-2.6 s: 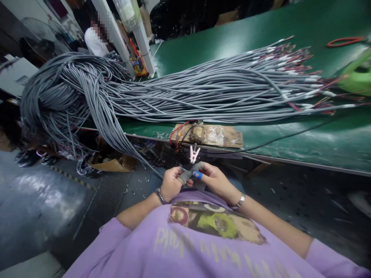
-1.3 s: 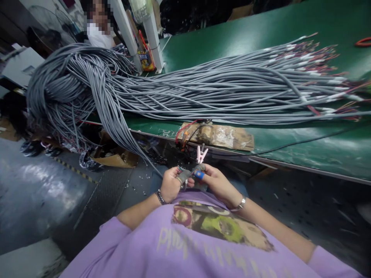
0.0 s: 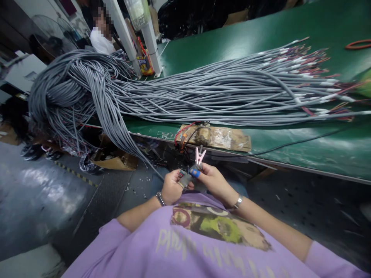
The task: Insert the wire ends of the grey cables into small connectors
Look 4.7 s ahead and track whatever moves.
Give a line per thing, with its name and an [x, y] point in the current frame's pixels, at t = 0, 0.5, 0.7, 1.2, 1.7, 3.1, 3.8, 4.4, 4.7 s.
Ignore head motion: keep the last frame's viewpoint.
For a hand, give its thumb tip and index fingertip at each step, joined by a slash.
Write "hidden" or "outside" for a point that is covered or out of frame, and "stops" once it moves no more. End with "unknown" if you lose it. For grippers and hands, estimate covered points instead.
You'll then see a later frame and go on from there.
left hand: [196, 176]/[189, 180] [189, 170]/[185, 175] [196, 177]/[189, 181] [202, 184]/[192, 186] [202, 187]/[192, 186] [199, 172]/[197, 178] [200, 171]/[197, 175] [200, 176]/[197, 179] [199, 171]/[196, 175]
right hand: [188, 171]/[193, 173] [191, 170]/[197, 175] [196, 167]/[199, 172] [193, 174]/[192, 169] [193, 174]/[191, 170] [205, 149]/[196, 159] [202, 142]/[194, 153] [201, 147]/[195, 156] [201, 149]/[186, 158]

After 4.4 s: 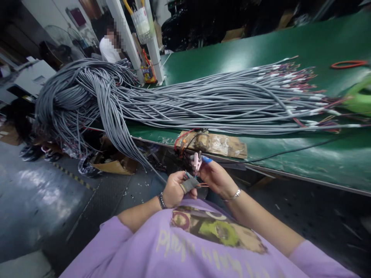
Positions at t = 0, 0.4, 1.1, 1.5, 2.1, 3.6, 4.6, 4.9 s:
left hand: [199, 180]/[196, 184] [198, 175]/[195, 179] [199, 175]/[195, 179] [199, 177]/[194, 181] [194, 179]/[190, 184] [193, 180]/[186, 186] [195, 176]/[188, 181] [197, 173]/[189, 178]
right hand: [200, 153]/[195, 161] [200, 154]/[186, 163] [201, 151]/[193, 160] [204, 150]/[193, 159] [199, 154]/[193, 157] [202, 159]/[192, 162] [197, 167]/[195, 170] [203, 154]/[195, 161]

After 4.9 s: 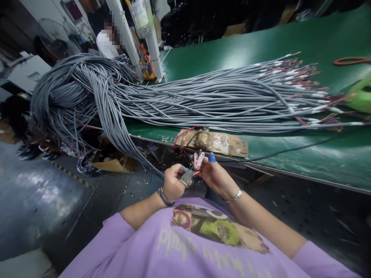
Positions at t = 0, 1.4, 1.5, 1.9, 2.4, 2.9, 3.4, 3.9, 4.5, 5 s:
left hand: [196, 173]/[188, 177] [199, 173]/[191, 180] [197, 172]/[191, 180] [193, 173]/[187, 178] [195, 178]/[188, 180] [200, 183]/[189, 175] [199, 185]/[193, 189] [190, 175]/[189, 183] [194, 176]/[191, 181] [191, 176]/[190, 182]
right hand: [203, 153]/[195, 160] [201, 151]/[194, 158] [203, 150]/[194, 156] [199, 177]/[193, 175] [193, 176]/[196, 178] [190, 177]/[195, 176] [191, 177]/[197, 179] [192, 176]/[194, 177] [202, 157]/[197, 167] [200, 151]/[194, 156]

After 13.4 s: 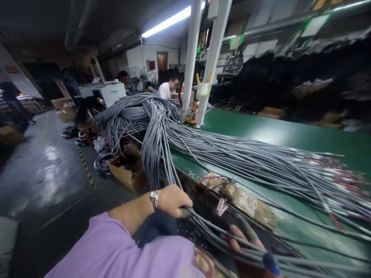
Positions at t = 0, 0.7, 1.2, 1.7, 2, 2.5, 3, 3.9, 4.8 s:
bunch of grey cables: [200, 221] [221, 238] [198, 219] [187, 210] [188, 204] [188, 203] [190, 207] [201, 214] [199, 213]
left hand: [186, 213]/[181, 209] outside/[231, 247] [210, 237]/[202, 246] [194, 212]/[199, 216] [200, 207]/[208, 214] [205, 209]/[207, 219] [207, 212]/[196, 227] [218, 231]/[207, 228] [216, 231]/[202, 234]

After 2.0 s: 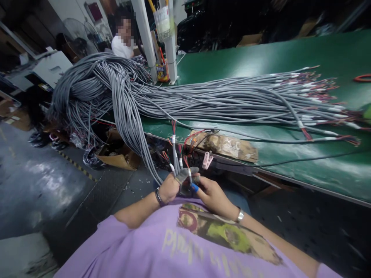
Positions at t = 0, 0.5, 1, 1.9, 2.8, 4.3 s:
bunch of grey cables: [177, 170] [176, 169] [179, 172] [190, 174] [188, 175] [183, 173]
left hand: [187, 169]/[197, 170] [191, 170]/[197, 176] [194, 172]/[188, 186] [207, 183]/[198, 183] [205, 184]/[194, 190] [199, 177]/[193, 185]
right hand: [191, 185]/[189, 188] [190, 187]/[189, 192] [200, 177]/[199, 181] [198, 177]/[201, 178] [195, 176]/[199, 178] [197, 178]/[201, 181]

